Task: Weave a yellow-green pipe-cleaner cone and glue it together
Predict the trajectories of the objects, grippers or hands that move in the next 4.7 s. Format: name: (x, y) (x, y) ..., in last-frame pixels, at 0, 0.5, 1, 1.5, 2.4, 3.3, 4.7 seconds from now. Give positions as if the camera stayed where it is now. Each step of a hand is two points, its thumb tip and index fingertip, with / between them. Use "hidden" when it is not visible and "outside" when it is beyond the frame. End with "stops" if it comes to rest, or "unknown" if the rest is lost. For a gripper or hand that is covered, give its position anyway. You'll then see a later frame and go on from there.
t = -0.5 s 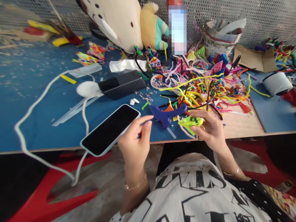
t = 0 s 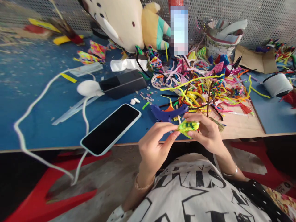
yellow-green woven pipe-cleaner cone: (188, 127) (184, 123) (185, 118) (189, 113) (192, 115) (206, 114) (204, 132)
left hand: (176, 130)/(177, 129) (166, 124)/(168, 118) (182, 123)/(176, 113) (189, 124)/(181, 108) (194, 118)/(187, 112) (188, 118)/(186, 119) (201, 139)/(198, 121)
right hand: (186, 133)/(183, 122) (183, 135)/(183, 113) (185, 131)/(187, 113) (193, 121)/(191, 104) (195, 123)/(193, 109) (208, 121)/(214, 112) (208, 144)/(210, 117)

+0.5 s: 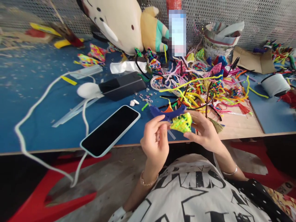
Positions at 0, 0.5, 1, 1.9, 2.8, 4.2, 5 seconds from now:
yellow-green woven pipe-cleaner cone: (182, 123) (183, 119) (187, 114) (191, 115) (205, 114) (202, 132) (195, 122)
left hand: (165, 124)/(167, 119) (181, 124)/(175, 113) (187, 124)/(179, 108) (192, 118)/(186, 113) (186, 118)/(185, 119) (199, 139)/(196, 121) (194, 127)/(192, 111)
right hand: (182, 136)/(181, 114) (184, 132)/(186, 114) (192, 122)/(190, 105) (194, 124)/(191, 110) (206, 122)/(213, 112) (206, 144)/(207, 118) (201, 136)/(202, 113)

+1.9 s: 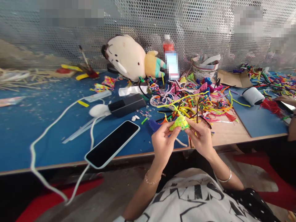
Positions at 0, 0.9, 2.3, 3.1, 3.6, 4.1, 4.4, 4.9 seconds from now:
yellow-green woven pipe-cleaner cone: (180, 124) (191, 122) (189, 136) (183, 128) (187, 125) (186, 124) (190, 127) (185, 129)
left hand: (181, 126)/(177, 123) (176, 126)/(176, 128) (185, 141)/(185, 128) (182, 133)/(181, 120) (185, 130)/(182, 123) (178, 130)/(177, 124) (179, 131)/(174, 121) (182, 131)/(174, 123)
right hand: (183, 131)/(181, 119) (192, 127)/(198, 120) (192, 145)/(191, 123) (188, 139)/(188, 120) (190, 131)/(192, 118) (189, 131)/(191, 120) (189, 130)/(195, 125) (193, 130)/(189, 132)

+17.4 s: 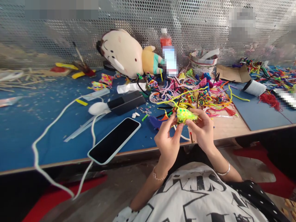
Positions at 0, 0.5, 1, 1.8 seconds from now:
yellow-green woven pipe-cleaner cone: (185, 115) (183, 114) (181, 118) (184, 121)
left hand: (181, 123)/(178, 115) (180, 122)/(176, 113) (176, 127)/(175, 121) (180, 130)/(175, 129)
right hand: (184, 121)/(188, 112) (185, 122)/(185, 112) (188, 125)/(184, 120) (192, 120)/(187, 112)

